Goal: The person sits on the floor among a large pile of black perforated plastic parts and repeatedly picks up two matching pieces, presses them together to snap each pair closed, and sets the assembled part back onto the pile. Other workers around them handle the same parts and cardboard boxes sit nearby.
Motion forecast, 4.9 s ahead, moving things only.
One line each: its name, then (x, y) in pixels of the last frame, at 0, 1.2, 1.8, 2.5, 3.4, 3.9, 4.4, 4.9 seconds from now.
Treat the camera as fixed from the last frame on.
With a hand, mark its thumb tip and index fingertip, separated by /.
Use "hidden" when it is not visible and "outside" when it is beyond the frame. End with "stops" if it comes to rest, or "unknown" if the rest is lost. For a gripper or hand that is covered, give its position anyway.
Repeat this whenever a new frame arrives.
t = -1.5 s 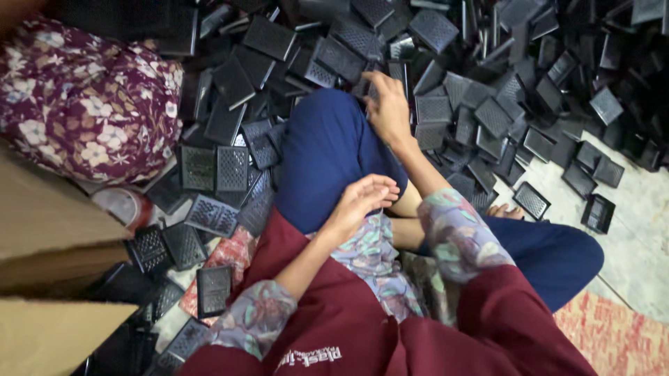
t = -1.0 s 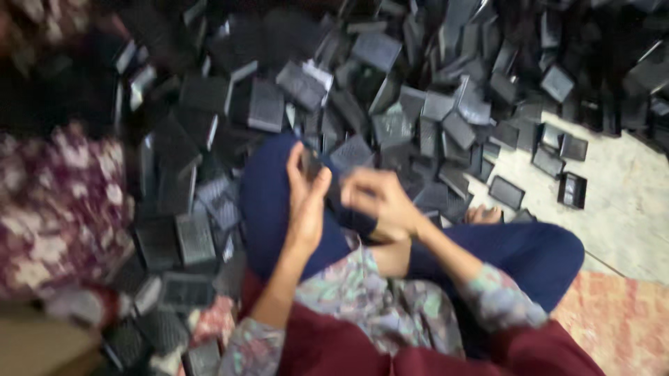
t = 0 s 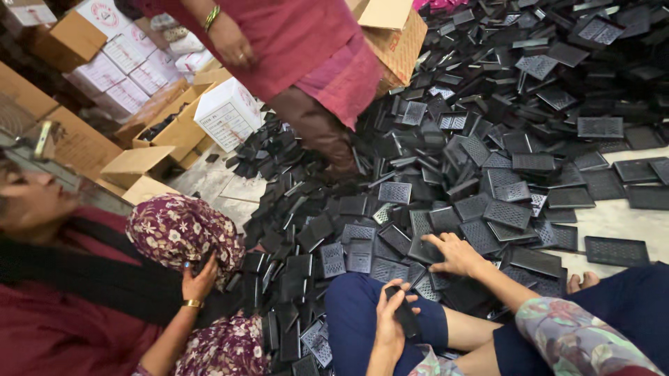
black perforated plastic part: (402, 311) (401, 300) (399, 298) (400, 300) outside (458, 365) stops
black plastic tray half: hidden hidden hidden hidden hidden (408, 305) (417, 318) (420, 311)
black perforated plastic lid: hidden hidden hidden hidden hidden (431, 263) (429, 302) (430, 300)
left hand: (399, 293)/(399, 282) (373, 278)/(389, 274) (369, 280)/(386, 278) (369, 286)/(382, 286) (469, 353)/(471, 341) (393, 285)/(400, 275) (403, 291)/(413, 284) (408, 285)/(418, 282)
right hand: (429, 271)/(422, 235) (403, 307)/(394, 279) (400, 314)/(391, 285) (415, 313)/(409, 291) (434, 262)/(430, 250) (437, 274)/(432, 260) (438, 288)/(430, 269) (428, 306)/(428, 278)

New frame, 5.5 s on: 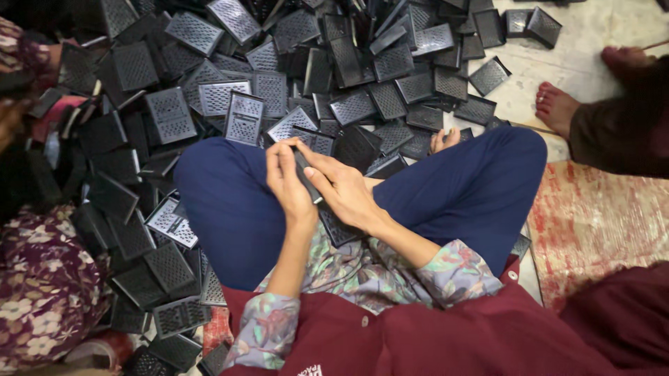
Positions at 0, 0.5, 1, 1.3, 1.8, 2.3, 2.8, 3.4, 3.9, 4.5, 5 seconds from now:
black plastic tray half: (305, 179) (301, 159) (306, 166) (326, 156) (353, 150) hidden hidden hidden hidden hidden hidden
black perforated plastic lid: (309, 175) (309, 168) (309, 161) (324, 146) (352, 147) hidden hidden hidden hidden hidden hidden
black perforated plastic tray: (244, 118) (244, 118) (244, 118) (244, 118) (244, 118) (242, 108) (265, 163) (190, 262) hidden hidden hidden
black plastic tray half: hidden hidden hidden hidden hidden hidden hidden hidden hidden (359, 95) (375, 64)
left hand: (283, 150)/(295, 146) (290, 146)/(297, 134) (278, 144)/(290, 140) (303, 144)/(305, 143) (303, 157)/(305, 164) (256, 165)/(254, 163) (233, 149)/(258, 122) (198, 244)/(214, 230) (236, 202)/(226, 196) (367, 95)/(363, 85) (364, 71)/(362, 63)
right hand: (310, 172)/(305, 146) (307, 164)/(301, 133) (323, 183)/(318, 153) (341, 148)/(342, 134) (348, 204)/(345, 191) (258, 100)/(272, 98) (287, 83)/(298, 89) (293, 90)/(285, 81) (344, 104)/(352, 106) (337, 208)/(330, 177) (413, 108)/(426, 83)

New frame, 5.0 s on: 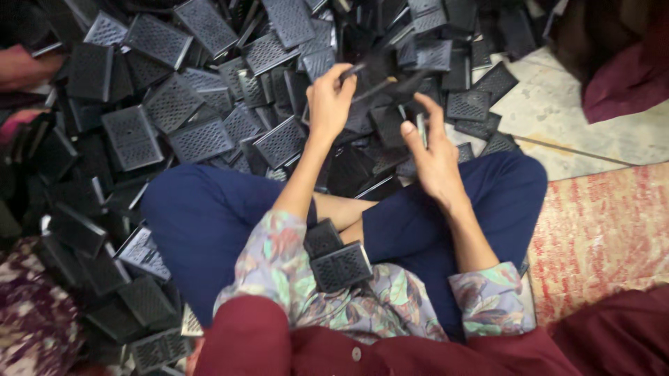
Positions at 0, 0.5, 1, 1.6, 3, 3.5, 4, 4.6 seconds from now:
black perforated plastic part: (323, 238) (323, 238) (323, 238) (323, 238) (323, 238) (323, 238) (323, 238) (322, 263)
black plastic tray half: (366, 69) (332, 142) (340, 145) hidden hidden (321, 164) (329, 178) (348, 176)
black perforated plastic lid: (402, 110) (357, 139) (349, 155) hidden hidden (326, 162) (330, 163) (352, 173)
left hand: (353, 77)/(352, 67) (302, 127)/(347, 112) (344, 108)/(337, 105) (326, 122)/(332, 113) (315, 143)/(323, 136) (291, 142)/(307, 142) (302, 161)/(308, 160) (320, 226)/(322, 215)
right hand: (406, 126)/(422, 96) (342, 150)/(350, 100) (357, 128)/(349, 111) (344, 143)/(341, 116) (334, 170)/(326, 142) (317, 186)/(323, 135) (340, 171)/(336, 152) (357, 209)/(350, 198)

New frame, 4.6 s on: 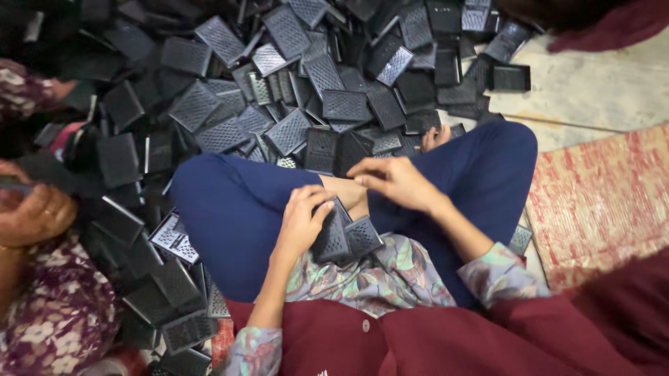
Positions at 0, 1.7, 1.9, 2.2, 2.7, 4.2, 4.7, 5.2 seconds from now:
black perforated plastic part: (332, 234) (320, 215) stops
black plastic tray half: hidden hidden hidden hidden hidden (308, 134) (296, 148) (301, 140)
black perforated plastic lid: hidden hidden hidden hidden (349, 140) (325, 126) (306, 149) (305, 139)
left hand: (329, 205)/(330, 196) (361, 198)/(356, 211) (360, 192)/(357, 199) (348, 178)/(350, 180) (325, 159)/(331, 160) (282, 108)/(294, 95) (266, 115)/(291, 120) (279, 121)/(300, 125)

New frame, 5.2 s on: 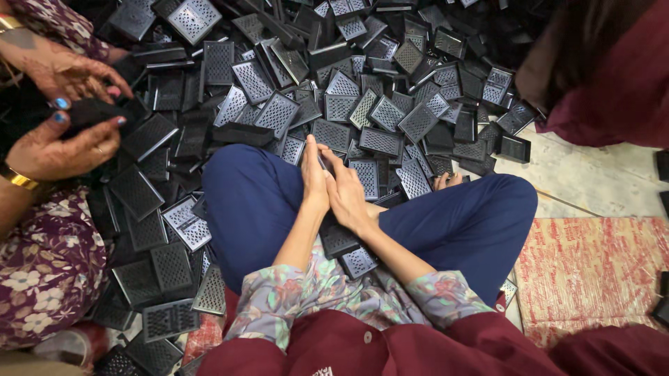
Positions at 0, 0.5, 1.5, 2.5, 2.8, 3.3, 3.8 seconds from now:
black plastic tray half: hidden hidden (329, 135) (299, 173) (290, 171) (322, 178) hidden
left hand: (306, 141)/(323, 149) (304, 150)/(313, 152) (320, 151)/(315, 140) (279, 145)/(285, 139) (258, 146)/(282, 140) (301, 154)/(324, 151) (284, 175)/(305, 168)
right hand: (325, 175)/(327, 149) (343, 168)/(347, 156) (353, 135)/(357, 125) (320, 181)/(313, 163) (321, 195)/(322, 173) (325, 183)/(322, 153) (307, 191)/(306, 165)

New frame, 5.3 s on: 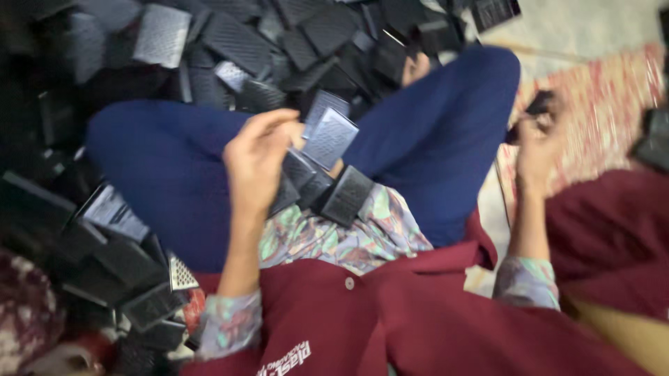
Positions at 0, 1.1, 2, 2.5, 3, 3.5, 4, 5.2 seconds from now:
black plastic tray half: hidden (274, 115) (267, 88) (276, 102) (262, 131) (281, 162) (354, 107) hidden
black perforated plastic lid: hidden (280, 89) (271, 85) (279, 95) (263, 125) (281, 158) (357, 101) hidden
left hand: (290, 129)/(292, 115) (230, 88)/(254, 69) (238, 75)/(268, 60) (218, 86)/(243, 78) (227, 106)/(227, 116) (268, 138)/(250, 126) (278, 152)/(263, 134) (336, 134)/(303, 90)
right hand: (521, 126)/(542, 96) (279, 82)/(276, 42) (281, 110)/(273, 63) (294, 116)/(285, 79) (310, 86)/(300, 92) (276, 148)/(270, 121) (367, 98)/(345, 83) outside

